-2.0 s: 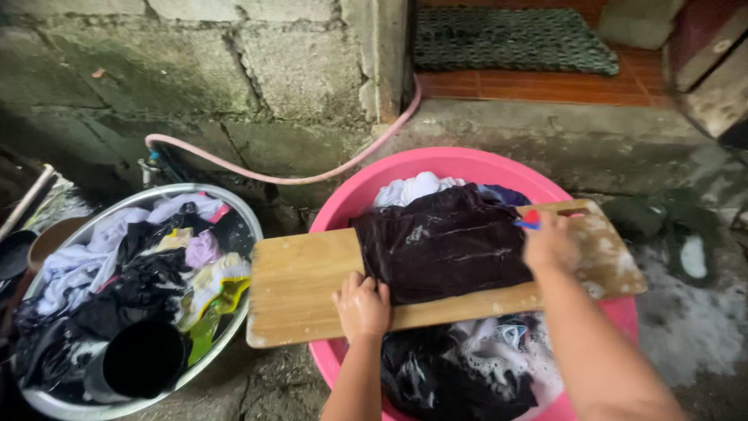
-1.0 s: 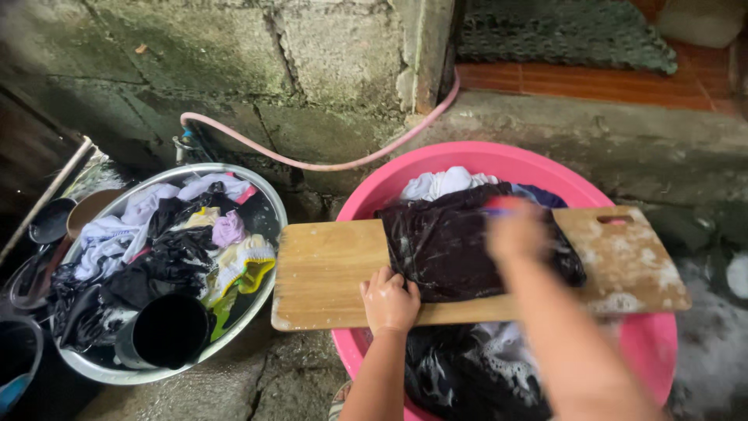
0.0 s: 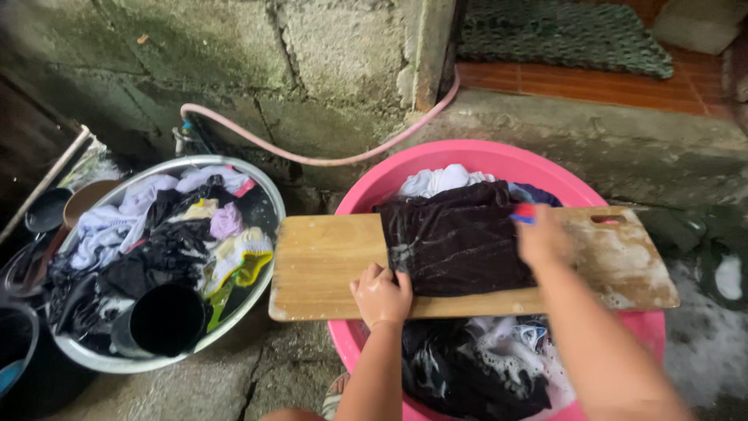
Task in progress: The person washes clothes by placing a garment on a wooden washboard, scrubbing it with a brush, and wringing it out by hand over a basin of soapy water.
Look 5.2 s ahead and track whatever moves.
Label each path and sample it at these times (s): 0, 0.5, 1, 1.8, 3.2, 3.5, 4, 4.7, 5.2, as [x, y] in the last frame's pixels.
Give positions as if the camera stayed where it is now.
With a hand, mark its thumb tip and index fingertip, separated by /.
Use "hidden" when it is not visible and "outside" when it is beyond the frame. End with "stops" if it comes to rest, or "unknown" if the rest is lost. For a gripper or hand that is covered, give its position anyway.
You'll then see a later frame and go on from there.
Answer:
dark brown shorts: [458, 242] [480, 239] [485, 236] [462, 241] [487, 225] [492, 269] [501, 260] [462, 267] [485, 253]
red, blue and yellow scrub brush: [526, 216] [396, 251] [412, 249] [488, 226] [588, 227] [599, 309] [416, 256] [495, 211] [395, 260]
left hand: [400, 272]/[394, 282] [400, 272]/[396, 283] [398, 273]/[393, 281] [408, 273]/[402, 281] [403, 200]/[398, 201] [415, 262]/[405, 253] [405, 267]/[398, 274] [401, 274]/[395, 283] [392, 274]/[384, 275]
right hand: [515, 218]/[530, 213] [406, 259]/[399, 235] [422, 261]/[419, 237] [477, 244]/[491, 234] [576, 216]/[577, 215] [582, 295]/[587, 289] [432, 263]/[439, 242] [491, 216]/[503, 201] [408, 266]/[396, 243]

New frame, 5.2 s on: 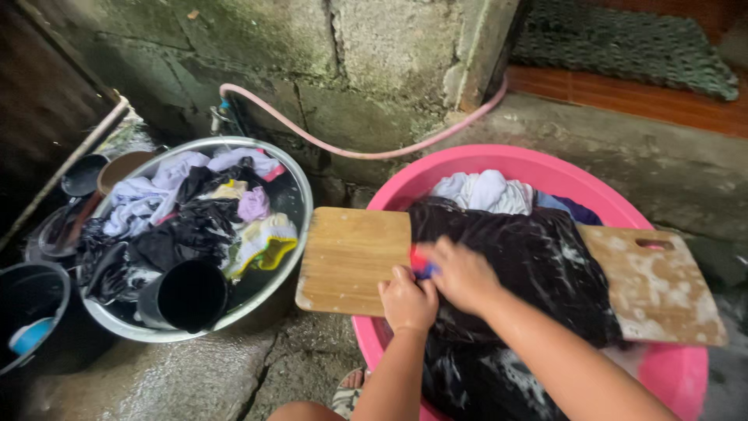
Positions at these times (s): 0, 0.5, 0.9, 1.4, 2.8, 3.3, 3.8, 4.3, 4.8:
dark brown shorts: [520, 267] [517, 270] [487, 289] [512, 270] [530, 267] [544, 289] [549, 274] [509, 281] [515, 274]
red, blue and yellow scrub brush: [423, 263] [429, 287] [484, 233] [498, 259] [662, 316] [449, 279] [482, 268] [612, 320] [594, 313]
left hand: [419, 277]/[410, 277] [407, 268]/[399, 270] [427, 268]/[413, 276] [422, 267]/[412, 275] [454, 248]/[439, 246] [435, 280]/[428, 277] [431, 273]/[424, 281] [450, 330]/[433, 312] [473, 287]/[414, 239]
right hand: [436, 271]/[426, 245] [428, 288]/[419, 263] [490, 243]/[504, 226] [501, 274]/[511, 259] [657, 306]/[649, 303] [470, 278]/[482, 275] [495, 285]/[496, 262] [600, 319]/[599, 318] [581, 316]/[583, 297]

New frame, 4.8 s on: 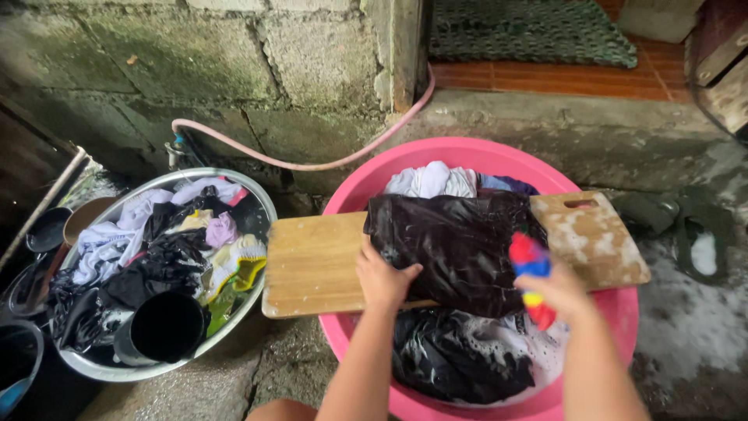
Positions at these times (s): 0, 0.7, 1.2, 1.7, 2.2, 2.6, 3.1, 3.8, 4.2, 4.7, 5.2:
dark brown shorts: [456, 251] [447, 262] [452, 261] [468, 340] [489, 327] [451, 276] [440, 277] [457, 278] [438, 271] [441, 263] [466, 259]
red, blue and yellow scrub brush: [532, 275] [504, 274] [495, 240] [503, 328] [608, 303] [543, 240] [522, 242] [620, 231] [458, 223] [471, 196] [407, 211]
left hand: [419, 268]/[360, 234] [410, 275]/[407, 271] [427, 258]/[419, 236] [448, 323]/[439, 297] [409, 307]/[385, 302] [389, 257]/[359, 245] [341, 247]/[343, 250] [379, 252]/[384, 242] [397, 256]/[381, 232] [378, 261]/[373, 257] [375, 261]/[369, 261]
right hand: [521, 279]/[522, 263] [493, 285]/[491, 271] [483, 244]/[487, 221] [492, 329]/[493, 327] [593, 300]/[593, 284] [529, 236]/[535, 227] [506, 242]/[511, 230] [596, 225]/[614, 211] [448, 204]/[472, 185] [449, 203]/[456, 192] [410, 220]/[417, 206]

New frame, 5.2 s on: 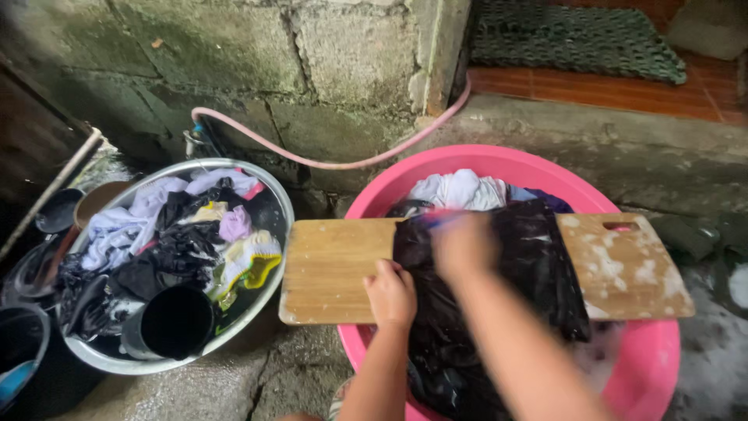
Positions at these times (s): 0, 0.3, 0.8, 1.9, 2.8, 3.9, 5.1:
dark brown shorts: [503, 275] [475, 275] [477, 276] [492, 269] [494, 286] [496, 274] [524, 268]
red, blue and yellow scrub brush: [442, 219] [543, 228] [546, 246] [424, 221] [604, 305] [565, 234] [445, 274]
left hand: [404, 269]/[398, 269] [396, 269]/[390, 268] [396, 271]/[391, 271] [398, 272]/[391, 273] [418, 266]/[388, 267] [399, 272]/[382, 254] [404, 271]/[397, 259]
right hand: [445, 228]/[453, 215] [529, 237]/[536, 219] [539, 257]/[552, 237] [429, 235]/[438, 219] [598, 285]/[590, 284] [567, 245]/[570, 224] [454, 292]/[451, 266]

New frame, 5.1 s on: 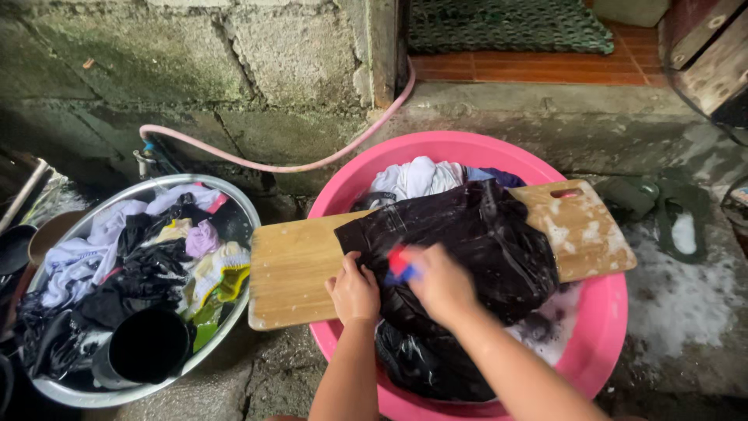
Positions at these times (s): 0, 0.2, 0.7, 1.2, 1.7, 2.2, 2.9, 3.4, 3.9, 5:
dark brown shorts: [467, 248] [439, 254] [460, 257] [450, 132] [440, 203] [454, 232] [447, 222] [447, 222] [458, 221] [429, 221]
red, blue and yellow scrub brush: [402, 264] [522, 234] [559, 285] [620, 45] [589, 190] [496, 314] [499, 323] [476, 228] [428, 227] [365, 252]
left hand: [365, 267]/[357, 256] [360, 268]/[352, 258] [421, 327]/[400, 311] [391, 53]/[368, 1] [378, 252]/[376, 209] [416, 282]/[400, 272] [468, 308]/[482, 302] [447, 227]/[460, 216] [377, 260]/[369, 264] [373, 272]/[364, 271]
right hand: [412, 281]/[407, 256] [521, 245]/[532, 225] [547, 298]/[548, 285] [604, 43]/[596, 46] [574, 190]/[577, 186] [508, 334]/[479, 296] [498, 309]/[487, 316] [476, 218]/[474, 214] [417, 241]/[432, 225] [372, 259]/[360, 241]

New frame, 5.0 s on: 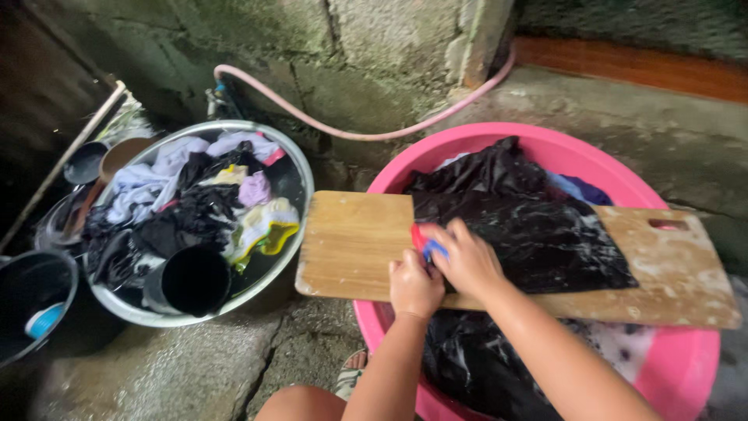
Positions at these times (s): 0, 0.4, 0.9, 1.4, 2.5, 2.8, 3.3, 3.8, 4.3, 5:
dark brown shorts: [526, 234] [502, 228] [509, 222] [510, 234] [529, 236] [521, 240] [531, 261] [544, 237] [505, 246] [513, 242]
red, blue and yellow scrub brush: [428, 244] [437, 260] [491, 224] [533, 238] [641, 263] [583, 264] [618, 329] [481, 233] [538, 217] [406, 196]
left hand: [429, 266]/[420, 263] [427, 266]/[418, 263] [434, 263]/[417, 266] [435, 260]/[424, 266] [438, 260]/[425, 269] [454, 239]/[418, 230] [436, 303]/[437, 278] [415, 258]/[410, 263] [414, 259]/[410, 264] [405, 260]/[398, 259]
right hand: [434, 253]/[425, 232] [438, 272]/[433, 244] [494, 243]/[508, 221] [544, 245]/[555, 229] [637, 236]/[652, 229] [578, 247]/[580, 259] [608, 318]/[608, 312] [495, 251]/[506, 247] [537, 235]/[551, 217] [412, 205]/[410, 185]

